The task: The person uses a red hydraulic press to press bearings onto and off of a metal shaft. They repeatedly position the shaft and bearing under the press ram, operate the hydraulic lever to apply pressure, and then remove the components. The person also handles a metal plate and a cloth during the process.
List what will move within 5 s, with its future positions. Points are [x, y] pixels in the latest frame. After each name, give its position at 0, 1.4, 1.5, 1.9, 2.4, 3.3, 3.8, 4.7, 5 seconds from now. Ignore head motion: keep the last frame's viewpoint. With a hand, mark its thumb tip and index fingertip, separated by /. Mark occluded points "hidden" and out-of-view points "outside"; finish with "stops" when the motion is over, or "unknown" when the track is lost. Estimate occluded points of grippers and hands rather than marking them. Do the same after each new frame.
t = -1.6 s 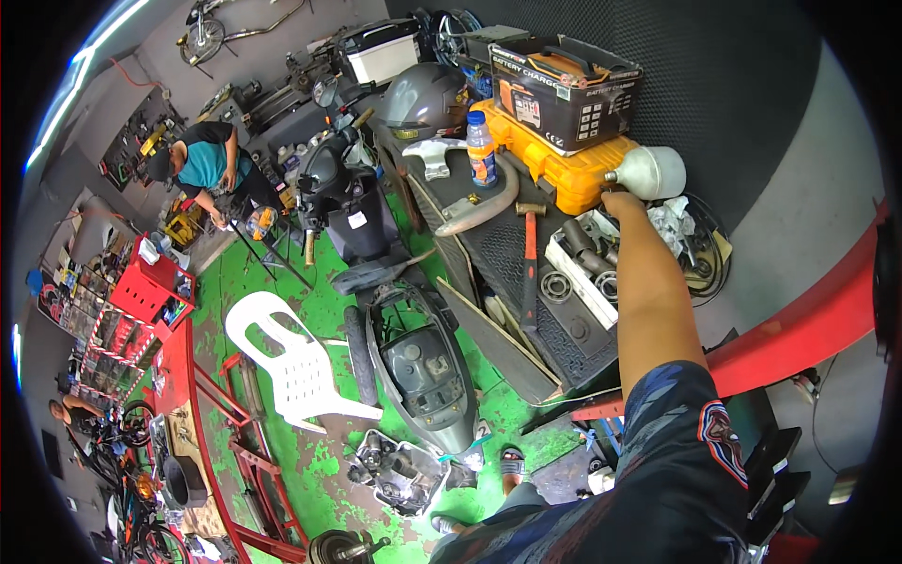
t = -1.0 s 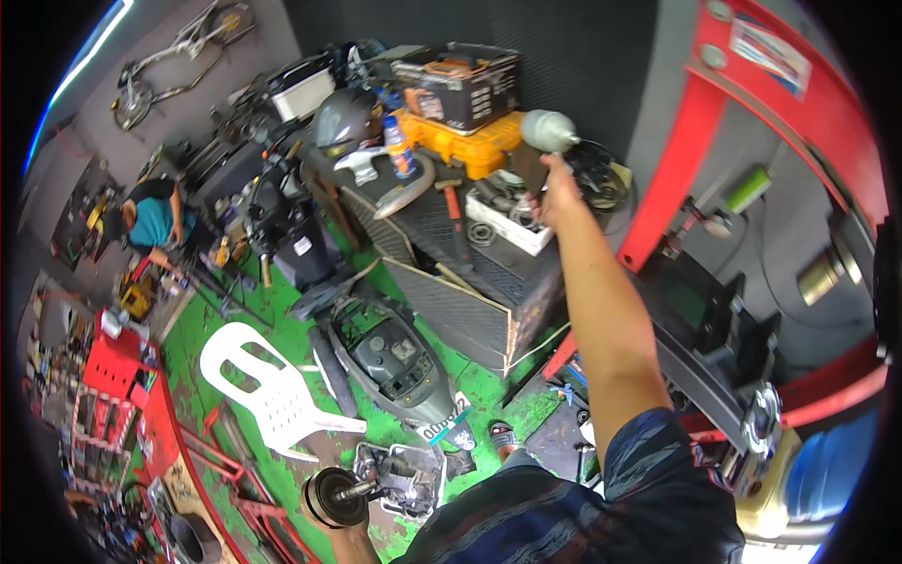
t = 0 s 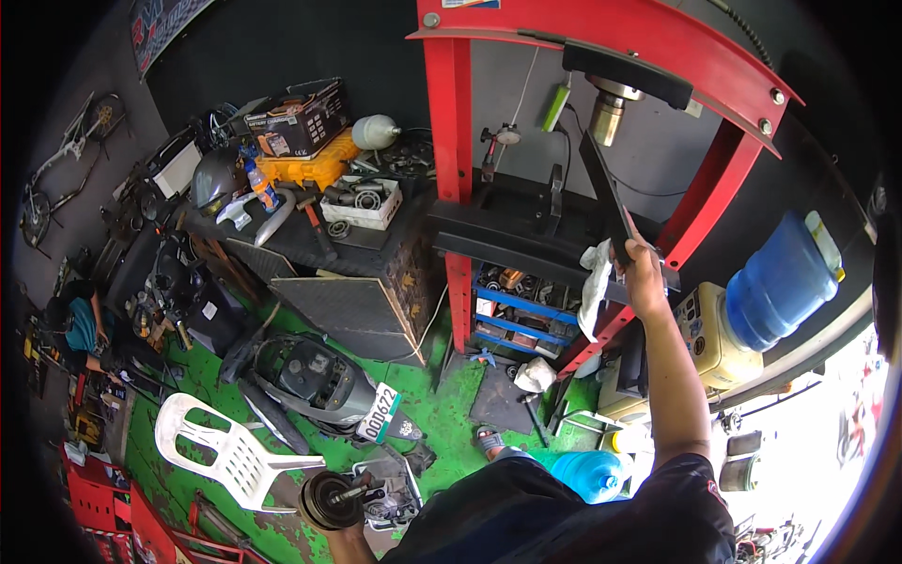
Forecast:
metal shaft with bearing: [335, 499] [346, 511] [342, 511] [351, 541] [348, 534] [303, 499] [346, 441] [504, 265] [509, 247]
plain dark steel plate: [605, 197] [580, 188] stops
steel plate with ring marks: [361, 237] [361, 237] [361, 237] [361, 237] [360, 235] [409, 231] [547, 253] [507, 272] [501, 249]
white cloth: [595, 286] [537, 418] stops
left hand: [331, 491]/[334, 476] [309, 503]/[325, 488] [308, 507]/[330, 493] [358, 524]/[343, 526] [323, 558]/[324, 527] [282, 498]/[295, 480] [317, 426]/[341, 411] [456, 267]/[486, 247] [465, 243]/[493, 226]
right hand: [636, 240]/[619, 214] [466, 282]/[466, 254] [414, 285]/[418, 264] [372, 259]/[380, 232] [368, 253]/[371, 223] [437, 266]/[443, 236] [594, 304]/[600, 276] [535, 341]/[547, 315] [518, 316]/[541, 292]

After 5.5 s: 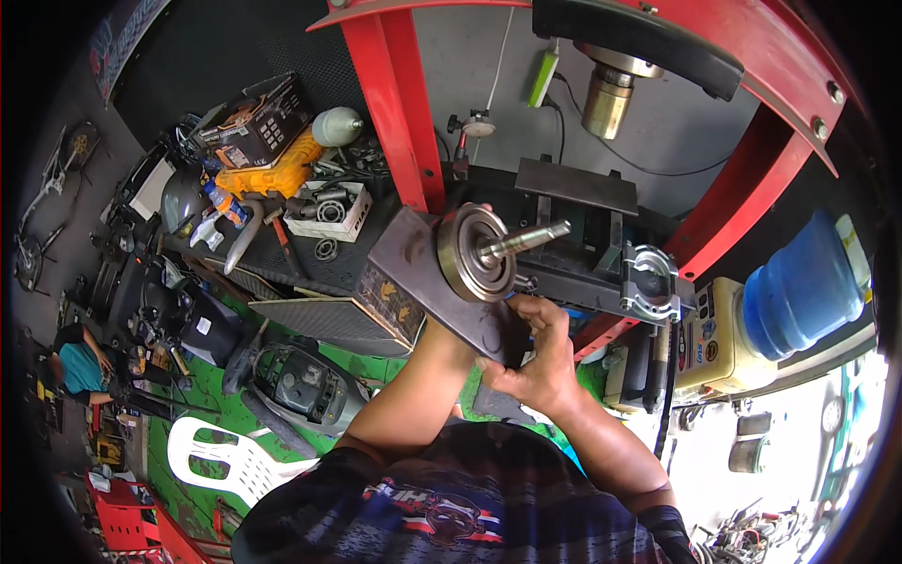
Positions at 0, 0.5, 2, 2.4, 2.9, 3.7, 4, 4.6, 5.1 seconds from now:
metal shaft with bearing: [479, 254] [540, 255] [467, 270] [469, 269] [530, 285] [570, 263] [605, 212] [600, 188] [596, 191]
plain dark steel plate: [576, 186] [576, 186] [576, 186] [568, 182] [557, 226] [582, 216] [601, 175] [598, 154] [581, 159]
steel plate with ring marks: [448, 286] [487, 282] [474, 304] [469, 305] [516, 316] [550, 293] [591, 245] [596, 218] [586, 216]
left hand: [449, 233]/[476, 221] [494, 226]/[532, 219] [436, 282]/[466, 263] [438, 277]/[472, 259] [498, 282]/[528, 274] [538, 240]/[562, 243] [602, 213]/[594, 209] [597, 197]/[588, 193] [590, 197]/[576, 193]
right hand: [482, 362]/[527, 304] [526, 352]/[587, 314] [536, 335]/[556, 268] [584, 212]/[583, 173] [557, 207]/[567, 211] [604, 218]/[605, 215] [621, 180]/[618, 181] [613, 154]/[612, 158] [594, 152]/[594, 152]

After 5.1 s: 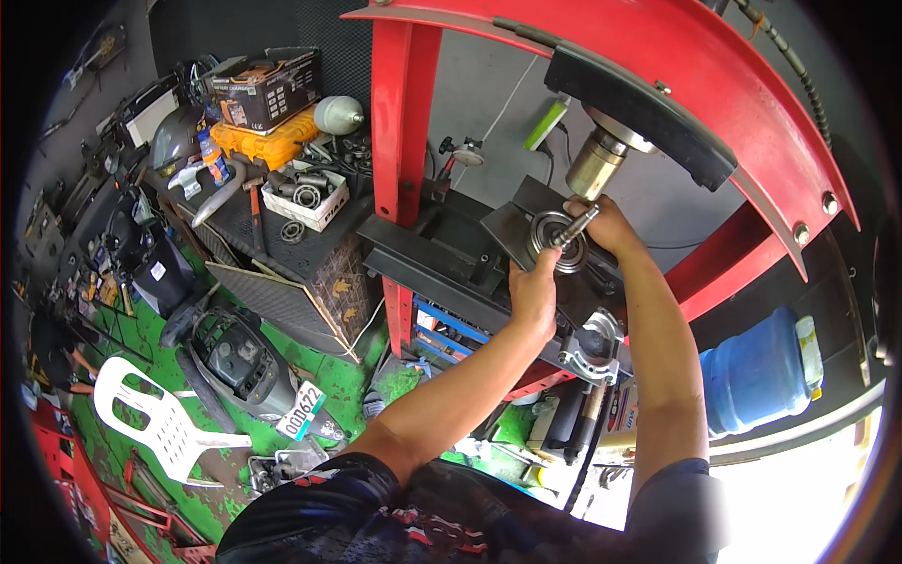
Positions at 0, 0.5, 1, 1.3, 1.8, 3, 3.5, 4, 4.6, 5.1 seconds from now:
metal shaft with bearing: [558, 241] [547, 248] [544, 245] [544, 245] [544, 245] [534, 230] stops
plain dark steel plate: [552, 207] [536, 218] [529, 214] [529, 214] [529, 214] [529, 214] [529, 214] [529, 214] [529, 214] [534, 219]
steel plate with ring marks: [543, 264] [536, 268] [536, 269] [537, 273] [533, 270] [514, 257] [523, 264] stops
left hand: [550, 246]/[539, 239] [540, 252]/[527, 247] [503, 295]/[475, 255] [511, 285]/[510, 219] [513, 286]/[501, 225] [488, 254]/[477, 243] [502, 247]/[472, 195] [543, 219]/[524, 209] [539, 220]/[535, 208] [543, 218]/[536, 207]
right hand: [567, 204]/[568, 203] [549, 212]/[551, 218] [599, 278]/[605, 266] [598, 270]/[594, 264] [577, 295]/[590, 288] [526, 211]/[528, 197] [558, 307]/[592, 272] [586, 257]/[579, 265] [595, 234]/[601, 227] [575, 227]/[577, 219]

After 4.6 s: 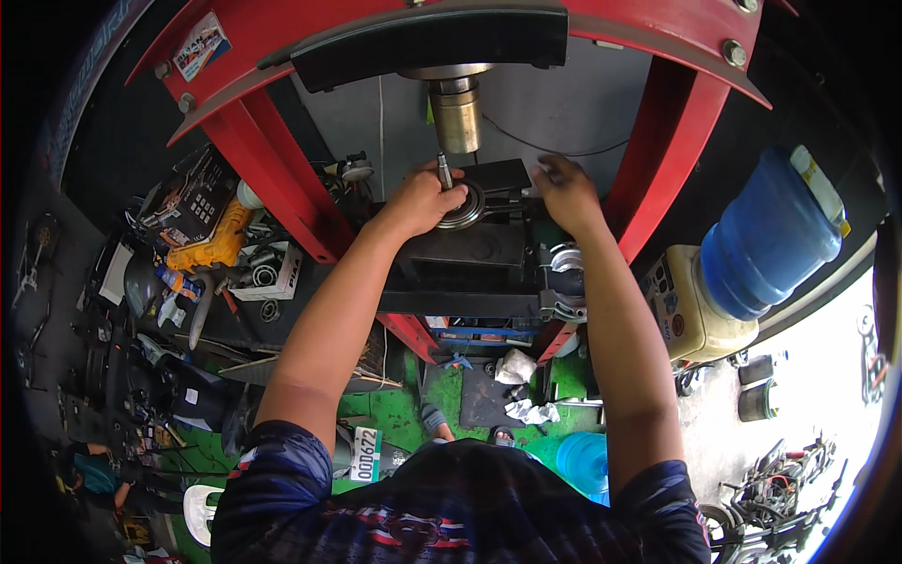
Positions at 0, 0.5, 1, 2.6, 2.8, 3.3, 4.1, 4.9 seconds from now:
left hand: [465, 189]/[459, 178] [468, 185]/[461, 177] [469, 186]/[461, 177] [421, 213]/[397, 197] [477, 196]/[440, 174] [469, 179]/[460, 172] [415, 194]/[399, 186] [411, 197]/[403, 185]
right hand: [532, 171]/[537, 161] [509, 175]/[511, 165] [510, 188]/[519, 164] [516, 267]/[531, 215] [512, 267]/[531, 213] [511, 263]/[529, 215] [546, 155]/[557, 141] [543, 176]/[554, 161]

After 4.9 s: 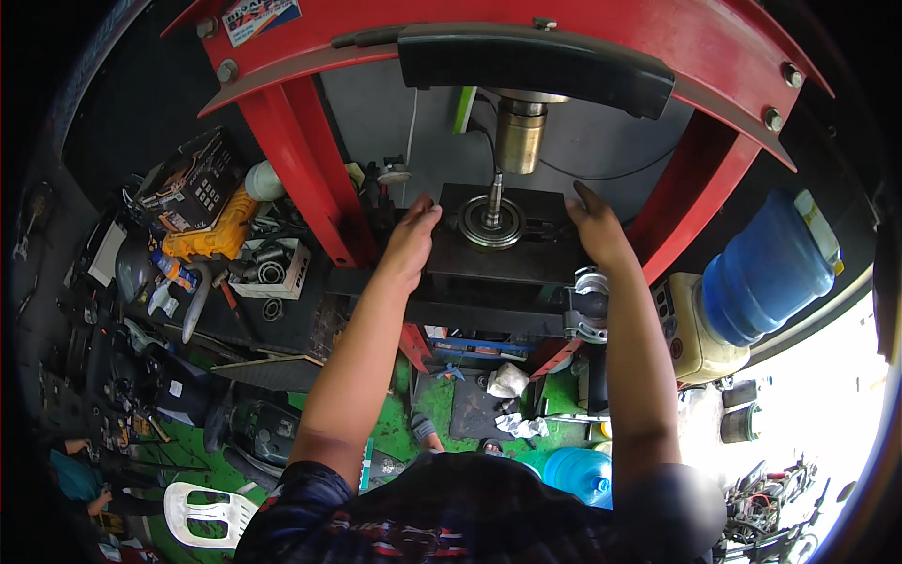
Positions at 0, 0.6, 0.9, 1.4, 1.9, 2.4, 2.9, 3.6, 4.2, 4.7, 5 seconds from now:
left hand: [441, 209]/[429, 195] [510, 209]/[501, 198] [473, 207]/[459, 184] [465, 259]/[445, 241] [461, 253]/[443, 249] [455, 250]/[438, 249] [444, 247]/[432, 247] [449, 258]/[426, 242] [494, 187]/[476, 194] stops
right hand: [571, 201]/[579, 186] [533, 288]/[576, 242] [543, 294]/[598, 241] [535, 279]/[580, 249] [536, 274]/[576, 245] [532, 273]/[567, 243] [524, 270]/[564, 238] [559, 228]/[570, 194] [533, 186]/[528, 182] [535, 188]/[530, 184] [544, 240]/[561, 205]

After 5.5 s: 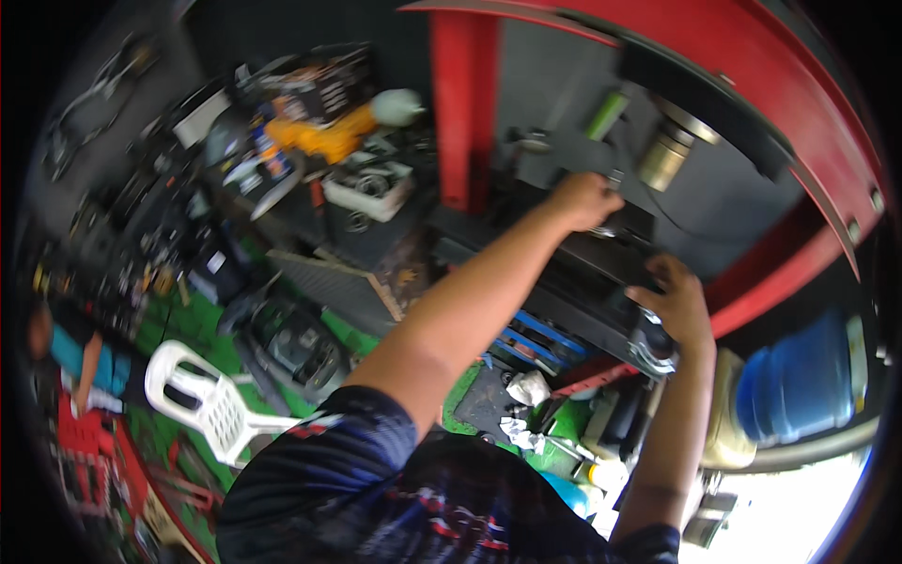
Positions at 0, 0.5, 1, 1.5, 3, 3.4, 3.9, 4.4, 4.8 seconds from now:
steel plate with ring marks: [606, 258] [600, 257] [574, 239] [574, 239] [574, 239] [574, 239] [574, 239] hidden hidden
left hand: [619, 202]/[603, 207] [620, 197]/[601, 193] [380, 194]/[366, 178] [375, 184]/[376, 159] [383, 196]/[388, 176] [392, 168]/[390, 157] [396, 158]/[396, 154] [394, 147]/[394, 150] [405, 167]/[405, 166]
right hand: [635, 293]/[654, 266] [637, 293]/[658, 272] [506, 335]/[520, 312] [448, 265]/[463, 255] [479, 246]/[483, 245] stops

